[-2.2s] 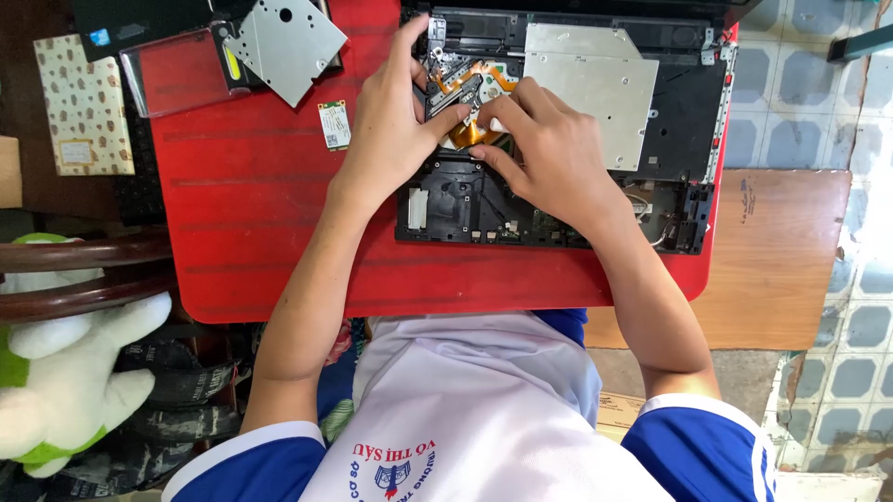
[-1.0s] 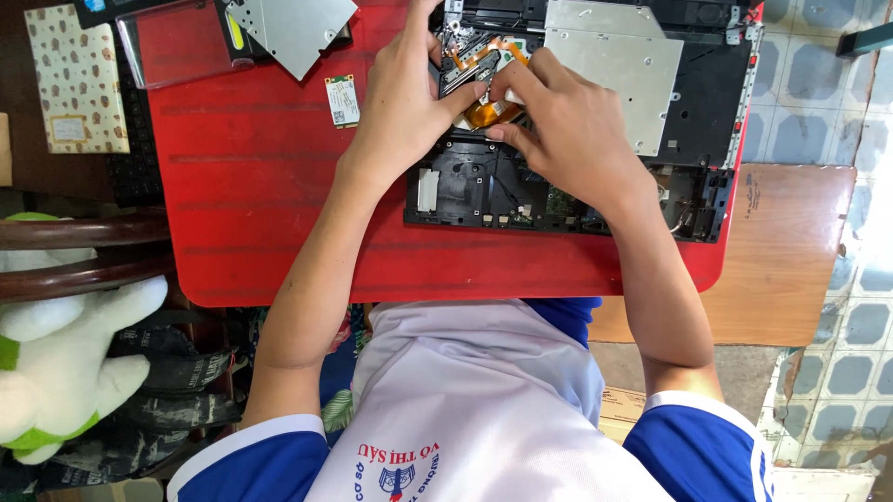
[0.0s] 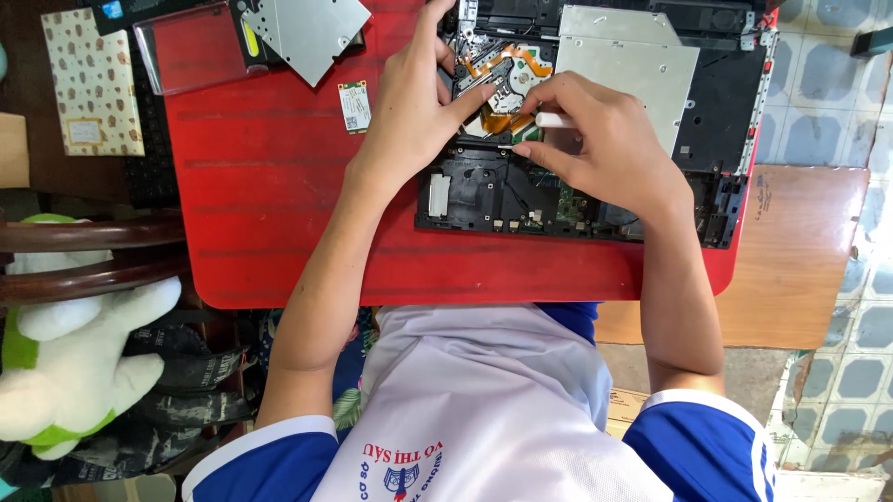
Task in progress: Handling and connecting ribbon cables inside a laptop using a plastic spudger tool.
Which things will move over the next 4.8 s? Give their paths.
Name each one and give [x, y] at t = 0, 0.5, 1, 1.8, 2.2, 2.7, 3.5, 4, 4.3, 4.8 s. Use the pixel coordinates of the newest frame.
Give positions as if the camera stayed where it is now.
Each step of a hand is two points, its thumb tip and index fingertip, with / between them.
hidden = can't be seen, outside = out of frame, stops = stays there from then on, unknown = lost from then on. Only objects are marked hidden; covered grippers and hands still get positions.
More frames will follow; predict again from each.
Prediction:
white plastic spudger tool: [555, 121] [556, 124] [556, 123] [558, 123] [558, 126] [572, 120] [580, 97] stops
left hand: [488, 85]/[455, 1] [489, 82]/outside [489, 82]/outside [492, 81]/outside [492, 83]/outside [490, 81]/outside [511, 90]/[457, 3] [506, 89]/[454, 12] [506, 88]/[456, 19] [520, 101]/[456, 1]
right hand: [521, 147]/[531, 115] [525, 150]/[528, 124] [524, 149]/[527, 122] [527, 142]/[532, 120] [529, 140]/[539, 126] [534, 125]/[551, 126] [560, 90]/[565, 95] [550, 99]/[569, 99] stops

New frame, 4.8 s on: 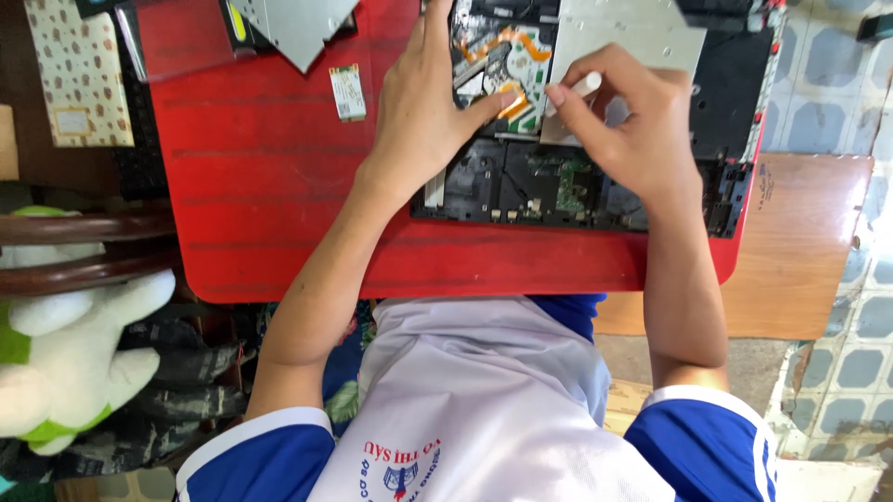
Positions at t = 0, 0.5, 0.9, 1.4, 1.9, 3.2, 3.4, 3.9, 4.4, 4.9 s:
right hand: [551, 86]/[569, 90] [550, 99]/[586, 101] [551, 99]/[587, 110] [563, 84]/[568, 74] [565, 87]/[563, 73] [575, 97]/[564, 70] [574, 84]/[571, 80] [575, 90]/[569, 67] [571, 91]/[566, 72] [572, 94]/[566, 77]

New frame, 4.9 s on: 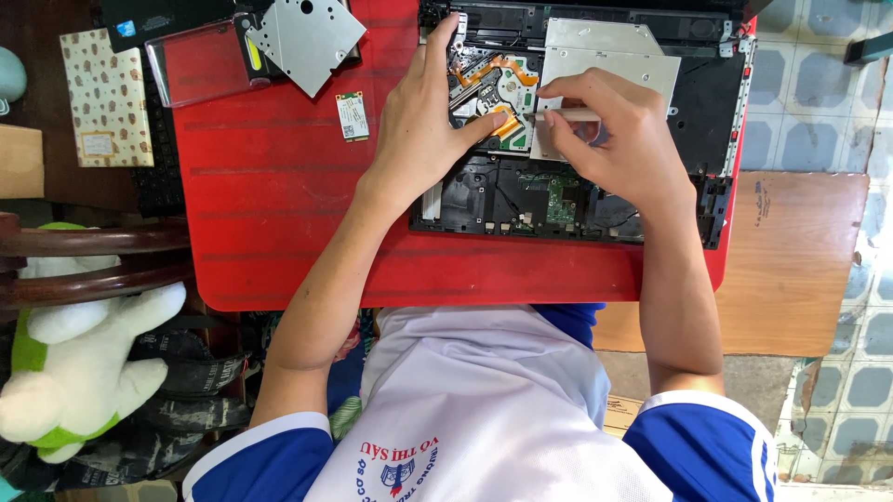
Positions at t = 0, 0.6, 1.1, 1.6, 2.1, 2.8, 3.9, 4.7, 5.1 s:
right hand: [553, 113]/[547, 97] [554, 117]/[549, 102] [554, 113]/[554, 93] [550, 104]/[550, 92] [546, 105]/[551, 91] [540, 109]/[547, 89] [547, 105]/[553, 84] [541, 102]/[538, 90] [541, 106]/[543, 74]

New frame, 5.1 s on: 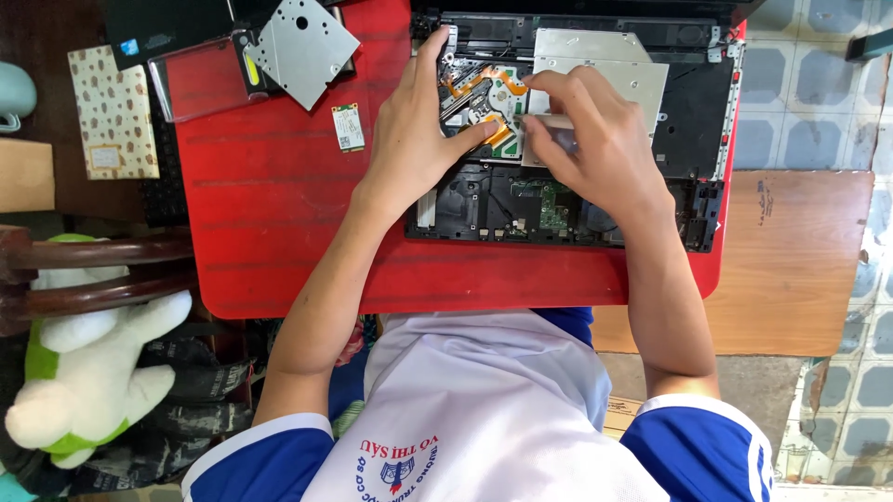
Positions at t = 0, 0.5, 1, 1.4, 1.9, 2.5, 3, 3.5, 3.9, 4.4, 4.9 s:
white plastic spudger tool: [554, 121] [555, 119] [559, 117] [563, 105] [560, 107] [554, 104] [554, 105] [555, 106] [555, 106] [547, 107] [554, 104]
right hand: [529, 115]/[529, 84] [530, 118]/[530, 95] [538, 113]/[529, 82] [545, 100]/[541, 78] [547, 99]/[541, 86] [545, 104]/[534, 89] [537, 98]/[538, 99] [542, 104]/[535, 76] [538, 106]/[538, 78] [528, 103]/[529, 91] [539, 103]/[535, 79]

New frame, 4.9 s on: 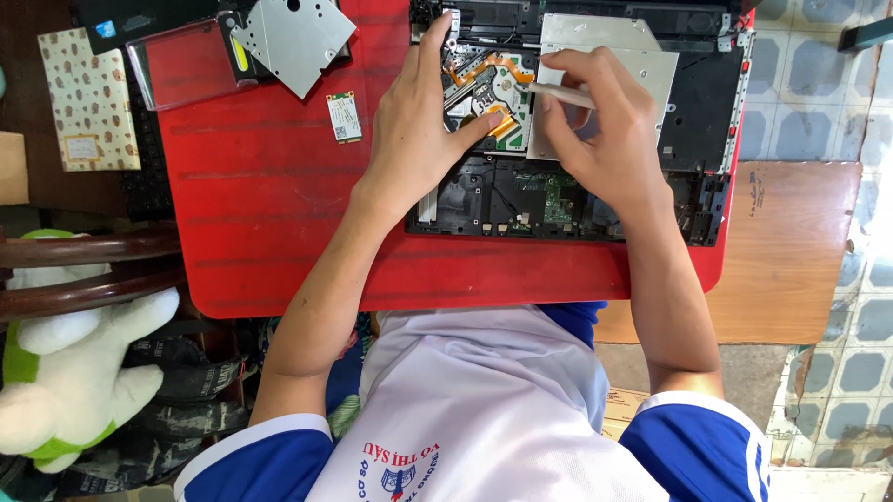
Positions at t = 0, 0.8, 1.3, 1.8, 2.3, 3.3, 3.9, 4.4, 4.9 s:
white plastic spudger tool: [564, 93] [567, 89] [565, 88] [569, 89] [570, 79] [564, 81] [570, 77] [566, 69] [569, 79]
right hand: [548, 93]/[544, 67] [549, 82]/[549, 66] [551, 86]/[548, 61] [551, 81]/[551, 67] [555, 80]/[554, 63] [556, 84]/[550, 54] [561, 78]/[556, 52] [564, 73]/[552, 60] [552, 79]/[555, 57]

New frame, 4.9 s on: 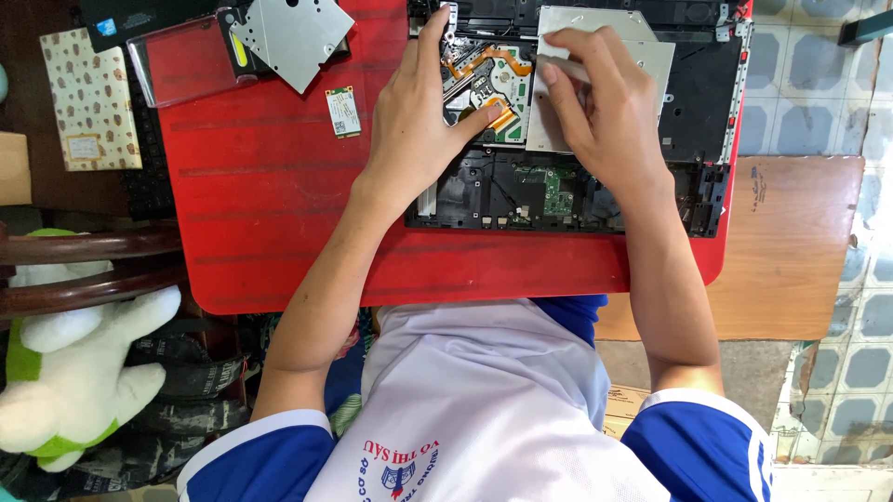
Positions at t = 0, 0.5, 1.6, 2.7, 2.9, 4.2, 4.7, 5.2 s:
white plastic spudger tool: [565, 68] [568, 69] [543, 83] [512, 89] [508, 83] stops
right hand: [549, 69]/[550, 47] [557, 66]/[554, 40] [529, 85]/[529, 77] [517, 89]/[517, 74] [517, 87]/[516, 75] [515, 91]/[512, 80] stops

